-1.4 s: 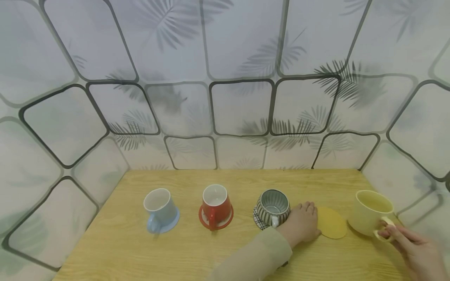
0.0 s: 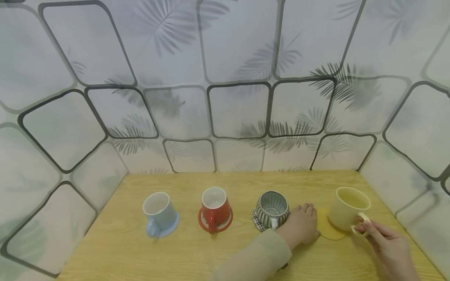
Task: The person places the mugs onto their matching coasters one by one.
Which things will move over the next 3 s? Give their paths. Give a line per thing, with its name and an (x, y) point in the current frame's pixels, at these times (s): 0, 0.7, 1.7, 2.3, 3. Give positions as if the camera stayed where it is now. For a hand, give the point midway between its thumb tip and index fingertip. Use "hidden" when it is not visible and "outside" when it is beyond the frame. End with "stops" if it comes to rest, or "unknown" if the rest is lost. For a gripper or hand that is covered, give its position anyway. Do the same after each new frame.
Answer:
yellow mug: (348, 209) (342, 208) (335, 208) (335, 210) (335, 211)
right hand: (363, 221) (355, 219) (345, 218) (341, 223) (340, 227)

